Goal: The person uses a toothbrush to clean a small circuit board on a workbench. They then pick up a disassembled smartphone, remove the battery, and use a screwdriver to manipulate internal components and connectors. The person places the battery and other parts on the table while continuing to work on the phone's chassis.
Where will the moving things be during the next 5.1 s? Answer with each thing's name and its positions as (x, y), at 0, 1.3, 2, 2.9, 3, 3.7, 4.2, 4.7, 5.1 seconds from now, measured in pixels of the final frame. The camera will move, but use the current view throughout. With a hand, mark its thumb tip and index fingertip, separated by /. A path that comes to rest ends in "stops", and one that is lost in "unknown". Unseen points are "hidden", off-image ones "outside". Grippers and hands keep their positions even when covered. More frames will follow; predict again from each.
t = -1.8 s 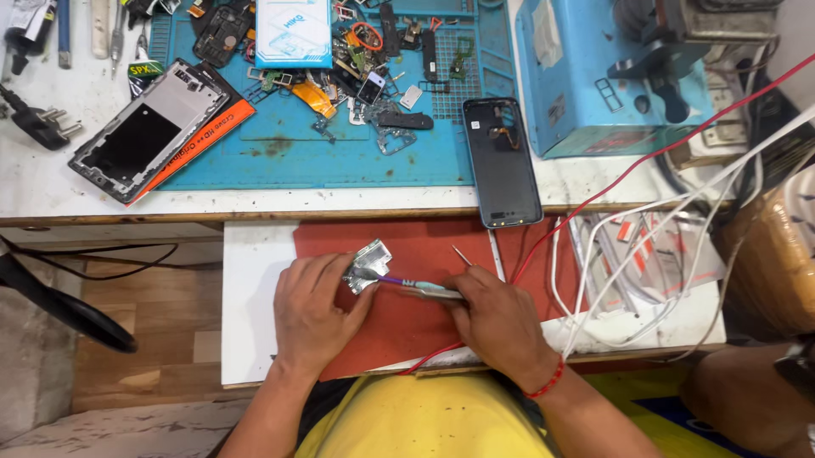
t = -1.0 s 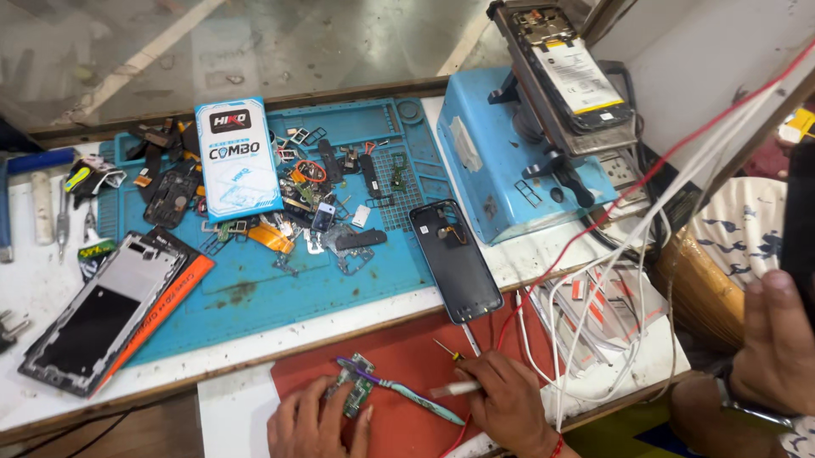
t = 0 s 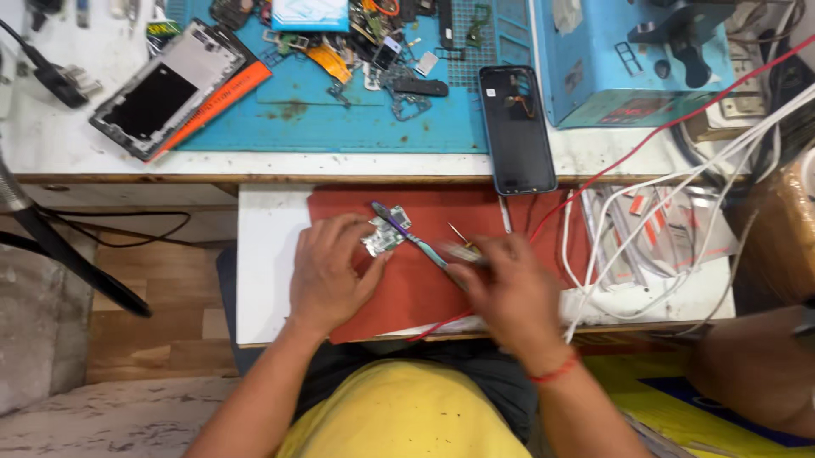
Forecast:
purple and teal toothbrush: (423, 247) (434, 237) (418, 254) (425, 242) (403, 260) (405, 264) (402, 256) (418, 238) (415, 253)
metal tweezers: (463, 254) (551, 262) stops
left hand: (387, 255)/(372, 228) (380, 256)/(355, 212) (375, 256)/(360, 217) (376, 263)/(359, 227) (376, 260)/(361, 220) (377, 260)/(363, 220) (377, 258)/(358, 223) (382, 257)/(363, 219) (386, 255)/(367, 212)
right hand: (455, 266)/(472, 240) (449, 268)/(436, 227) (448, 290)/(419, 246) (439, 266)/(427, 235) (431, 299)/(400, 250) (440, 305)/(406, 261) (438, 292)/(403, 254) (445, 279)/(420, 233) (450, 292)/(414, 247)

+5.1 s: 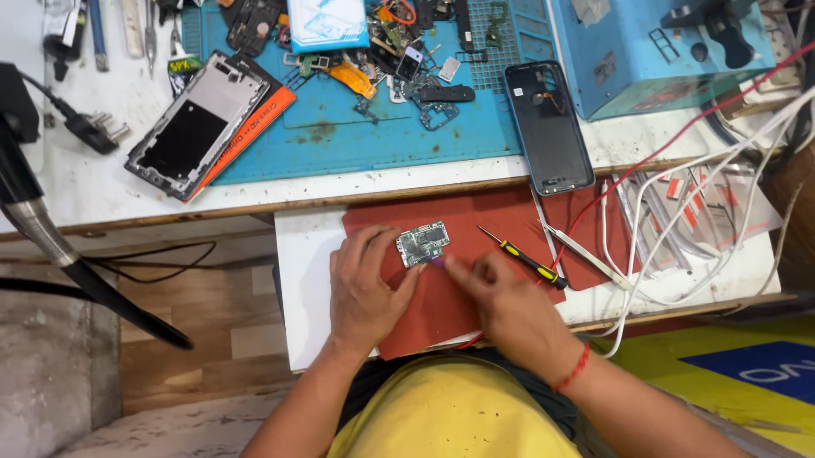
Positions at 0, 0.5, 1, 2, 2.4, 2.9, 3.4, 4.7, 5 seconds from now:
purple and teal toothbrush: (444, 263) (447, 248) (448, 281) (449, 261) (457, 253) (454, 254) (445, 276) (475, 241) (477, 245)
small green circuit board: (423, 243) (419, 248) (420, 247) (420, 260) (423, 252) stops
left hand: (419, 270)/(397, 229) (415, 274)/(391, 232) (415, 280)/(398, 229) (418, 287)/(396, 239) (417, 283)/(399, 238) (419, 281)/(400, 236) (420, 281)/(403, 240) stops
right hand: (486, 300)/(446, 259) (477, 277)/(449, 239) (476, 318)/(449, 270) (480, 295)/(451, 254) (491, 291)/(463, 246) (487, 288)/(459, 247) (484, 318)/(448, 270) (499, 271)/(478, 232) (506, 277)/(480, 237)

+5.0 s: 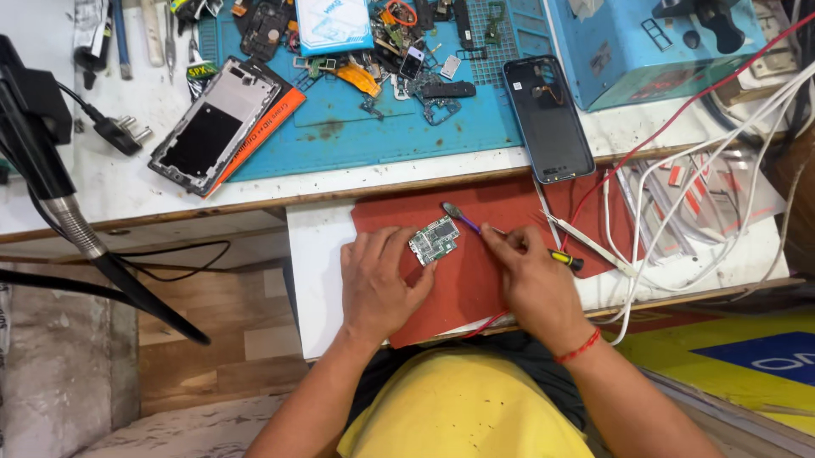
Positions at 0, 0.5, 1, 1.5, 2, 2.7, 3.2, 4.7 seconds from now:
purple and teal toothbrush: (483, 234) (480, 239) (449, 261) (444, 270) (445, 275) (443, 264) (458, 247) (457, 265)
left hand: (431, 270)/(415, 234) (429, 270)/(411, 234) (428, 271)/(409, 235) (427, 273)/(405, 236) (424, 274)/(404, 238) (425, 273)/(404, 236) (427, 273)/(404, 238) (449, 269)/(420, 250)
right hand: (512, 264)/(486, 226) (505, 270)/(482, 235) (488, 299)/(455, 260) (477, 305)/(446, 264) (481, 310)/(450, 273) (482, 297)/(449, 261) (491, 276)/(462, 241) (493, 306)/(465, 264)

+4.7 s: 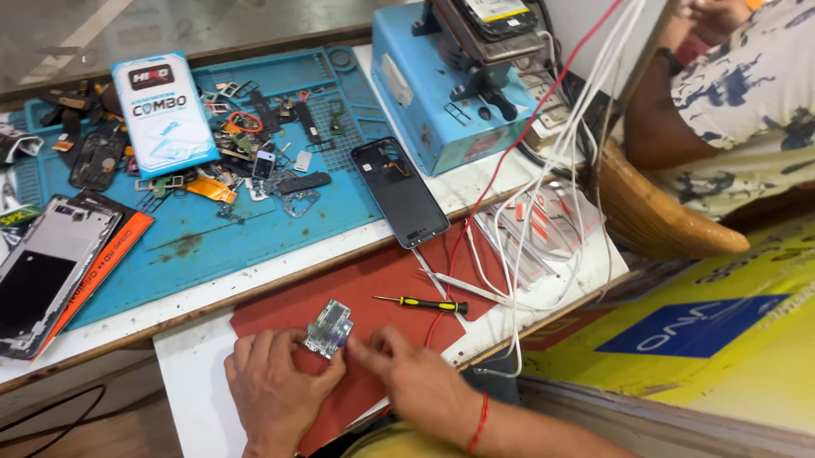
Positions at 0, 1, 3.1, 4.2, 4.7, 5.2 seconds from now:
purple and teal toothbrush: (346, 342) (195, 247) stops
small green circuit board: (329, 328) (293, 336) (252, 335) hidden (207, 348) (207, 348)
metal tweezers: (467, 288) (444, 279) (533, 161) (425, 318) (401, 324) (396, 322)
opened smartphone chassis: (493, 15) hidden hidden (283, 331) (276, 342) (287, 338)
white phone battery with yellow edges: (494, 8) hidden hidden (301, 338) (297, 345) (306, 343)
left hand: (338, 349)/(303, 339) (299, 367)/(264, 343) (267, 349)/(259, 336) (178, 357)/(266, 297) (176, 386)/(257, 306) (198, 382)/(272, 308)
right hand: (388, 374)/(350, 341) (453, 290)/(457, 278) (502, 180)/(497, 156) (425, 308)/(404, 315) (378, 333)/(379, 330) (372, 336)/(374, 334)

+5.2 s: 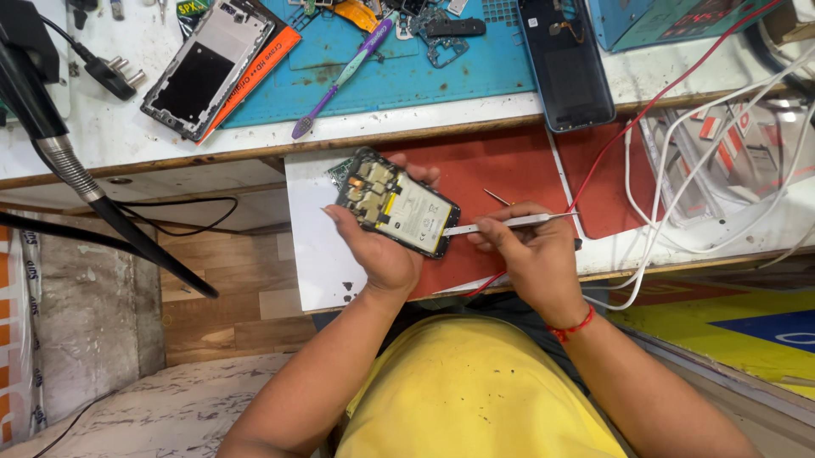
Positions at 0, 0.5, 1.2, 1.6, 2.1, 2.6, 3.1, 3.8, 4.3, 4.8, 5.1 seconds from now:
metal tweezers: (509, 223) (519, 236) (526, 236) (529, 227) (513, 256) (497, 255) (509, 268) (499, 248) (479, 303) (485, 309) (492, 303)
opened smartphone chassis: (399, 204) (387, 210) (398, 201) (394, 190) (405, 193) (410, 196) (432, 216) (425, 217) (420, 216) (431, 217) (432, 217)
white phone battery with yellow edges: (415, 214) (404, 215) (413, 210) (403, 210) (413, 212) (418, 212) (442, 231) (435, 224) (431, 223) (438, 226) (440, 227)
left hand: (321, 209)/(396, 163) (290, 212)/(372, 166) (333, 212)/(382, 147) (325, 154)/(407, 145) (341, 144)/(418, 144) (352, 143)/(421, 145) (378, 174)/(417, 174) (428, 235)/(405, 191) (448, 277)/(407, 176) (443, 271)/(411, 179) (443, 279)/(413, 174)
right hand: (485, 224)/(487, 224) (509, 228)/(510, 226) (511, 238)/(515, 227) (498, 234)/(505, 222) (488, 263)/(488, 251) (486, 264)/(470, 255) (499, 275)/(477, 265) (481, 252)/(467, 246) (472, 286)/(456, 278) (472, 297)/(466, 290) (477, 298)/(468, 289)

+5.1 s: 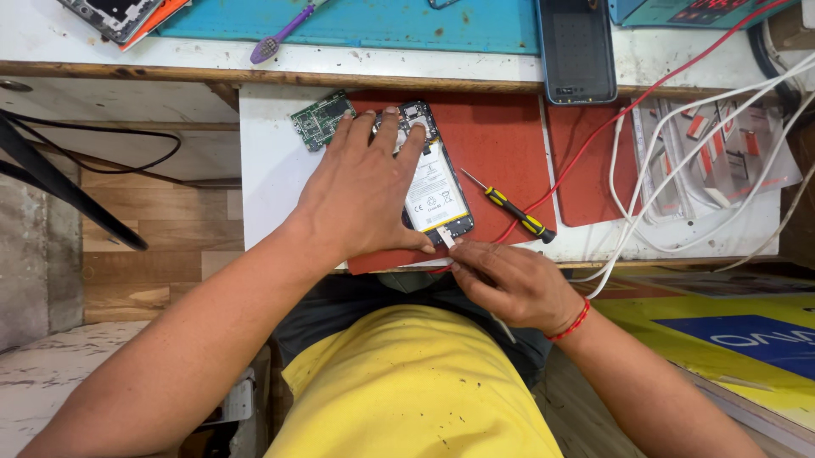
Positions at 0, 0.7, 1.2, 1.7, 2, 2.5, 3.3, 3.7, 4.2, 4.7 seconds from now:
metal tweezers: (478, 282) (456, 292) (445, 251) (464, 244) (506, 229) (562, 207) (560, 204) (560, 202) hidden hidden
opened smartphone chassis: (430, 176) (428, 169) (425, 165) (428, 166) (428, 166) (428, 166) (428, 166) (428, 166) (411, 162) (406, 156)
white phone battery with yellow edges: (434, 190) (432, 186) (429, 181) (428, 151) (417, 122) (417, 131) (527, 182) (522, 125) stops
black flex ribbon cable with label: hidden hidden hidden (428, 173) (428, 173) (428, 173) (428, 173) (428, 173) (407, 164) (399, 158)
left hand: (427, 249)/(412, 122) (425, 252)/(409, 120) (424, 243)/(410, 121) (421, 183)/(408, 117) (423, 141)/(411, 125) (413, 148)/(406, 131) (424, 214)/(416, 174) (398, 216)/(382, 186) (409, 208)/(386, 177) (405, 206)/(386, 176)
right hand: (462, 275)/(455, 263) (455, 292)/(441, 286) (447, 256)/(433, 262) (480, 264)/(468, 271) (526, 255)/(512, 249) (561, 220)/(573, 203) (546, 182)/(538, 168) (558, 155)/(571, 144) (419, 141)/(421, 132) (416, 135)/(435, 126)

